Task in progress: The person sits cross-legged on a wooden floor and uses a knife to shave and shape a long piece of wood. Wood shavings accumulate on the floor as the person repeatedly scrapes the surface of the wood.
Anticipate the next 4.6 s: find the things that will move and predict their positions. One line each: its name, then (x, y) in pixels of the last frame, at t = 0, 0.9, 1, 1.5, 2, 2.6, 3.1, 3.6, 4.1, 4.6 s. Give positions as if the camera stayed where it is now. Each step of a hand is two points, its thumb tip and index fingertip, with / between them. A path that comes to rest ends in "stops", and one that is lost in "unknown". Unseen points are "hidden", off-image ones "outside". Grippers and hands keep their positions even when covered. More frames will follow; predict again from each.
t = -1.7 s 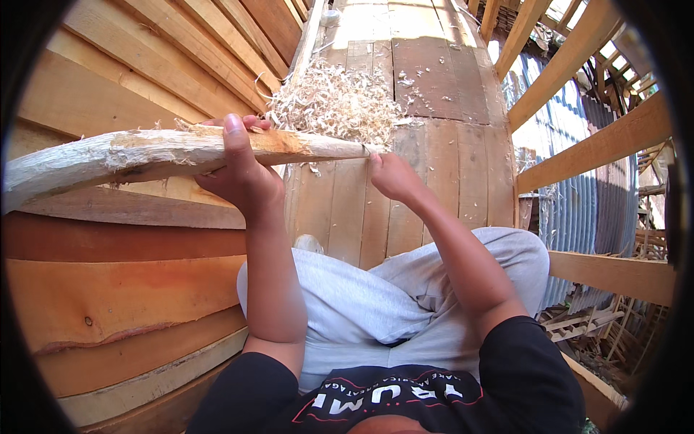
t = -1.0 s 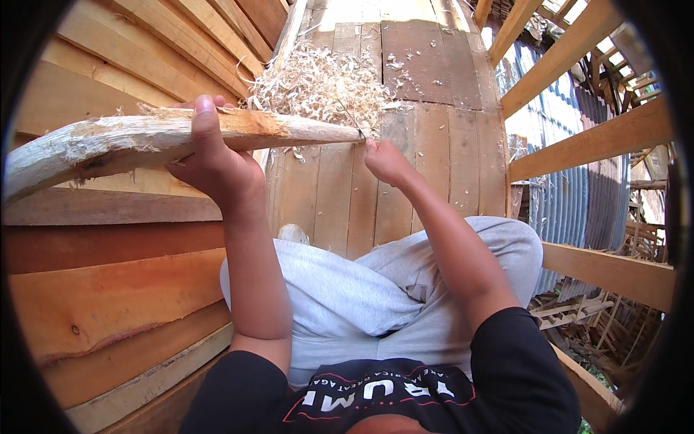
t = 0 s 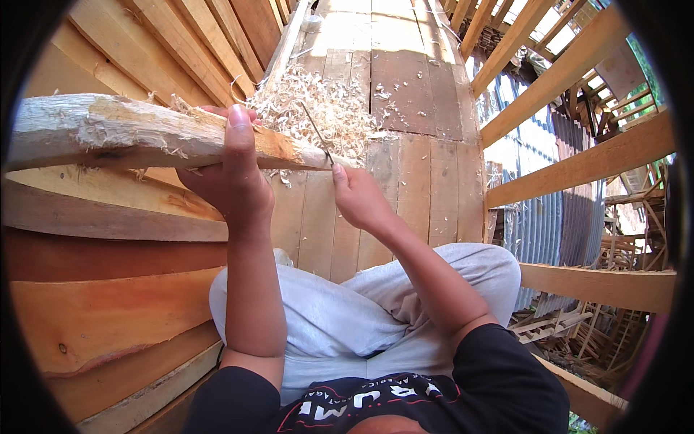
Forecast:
long curved piece of wood: (190, 139) (176, 142) (175, 138) (183, 138) (175, 141) (169, 150) (177, 141) (175, 143) stops
thin-bladed knife: (327, 153) (310, 154) (311, 154) (340, 152) (335, 152) (312, 160) (331, 151) (353, 160) (351, 161) (325, 160)
left hand: (233, 108)/(209, 107) (198, 111)/(181, 114) (198, 107)/(180, 111) (205, 106)/(181, 110) (200, 110)/(181, 114) (193, 121)/(177, 123) (199, 112)/(180, 116) (199, 118)/(179, 117) stops
right hand: (336, 165)/(341, 189) (319, 168)/(326, 191) (319, 167)/(325, 188) (340, 161)/(343, 184) (343, 165)/(346, 186) (326, 170)/(333, 191) (342, 168)/(346, 188) (357, 167)/(362, 189) (356, 170)/(361, 191) (343, 172)/(346, 193)

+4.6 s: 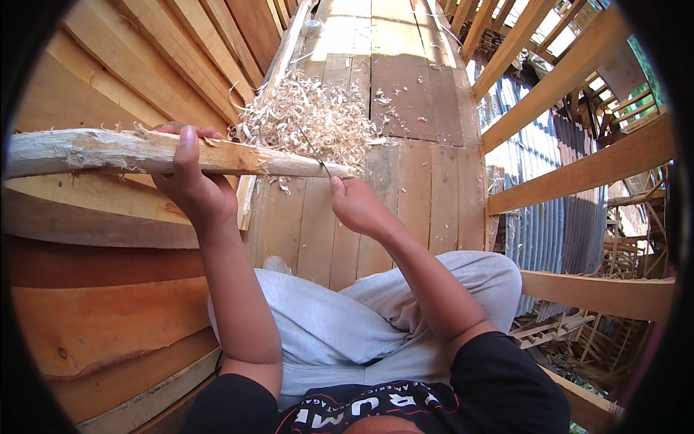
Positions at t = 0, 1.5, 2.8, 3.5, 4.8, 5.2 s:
long curved piece of wood: (166, 153) (174, 156) (178, 155) (177, 156) (172, 154) (173, 175)
thin-bladed knife: (324, 167) (348, 173) (357, 169) (363, 187) (335, 160) (328, 153)
left hand: (191, 127)/(177, 123) (196, 127)/(170, 124) (197, 126)/(173, 129) (196, 126)/(166, 129) (198, 125)/(175, 119) (211, 162)/(184, 138)
right hand: (342, 179)/(345, 201) (355, 184)/(364, 209) (358, 173)/(368, 200) (364, 188)/(372, 214) (348, 178)/(354, 195) (337, 166)/(341, 184)

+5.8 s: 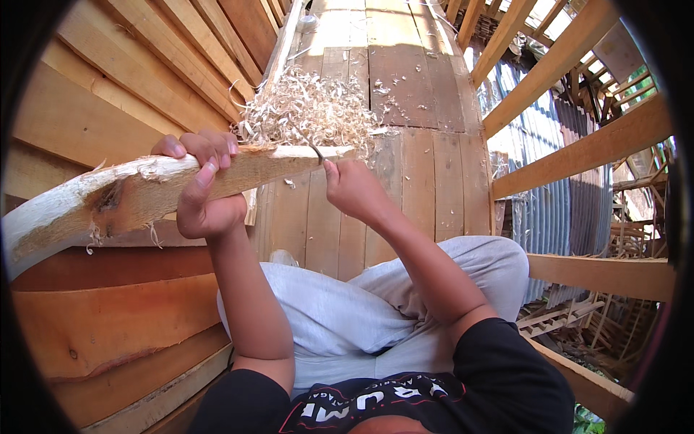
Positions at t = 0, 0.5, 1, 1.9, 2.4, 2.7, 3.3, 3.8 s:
long curved piece of wood: (173, 182) (184, 185) (177, 185) (184, 183) (171, 178) (164, 185) (164, 183) (157, 162)
thin-bladed knife: (319, 154) (343, 152) (340, 152) (353, 151) (355, 153) (340, 152) (333, 152) (314, 149)
left hand: (207, 177)/(180, 150) (207, 179)/(179, 152) (207, 183)/(180, 158) (210, 183)/(183, 154) (202, 177)/(179, 152) (202, 176)/(177, 151) (199, 164)/(174, 144) (204, 183)/(201, 159)
right hand: (333, 162)/(344, 181) (339, 160)/(345, 177) (347, 162)/(353, 178) (357, 159)/(363, 173) (356, 157)/(362, 172) (347, 161)/(353, 174) (348, 159)/(353, 173) (311, 173)/(320, 138)

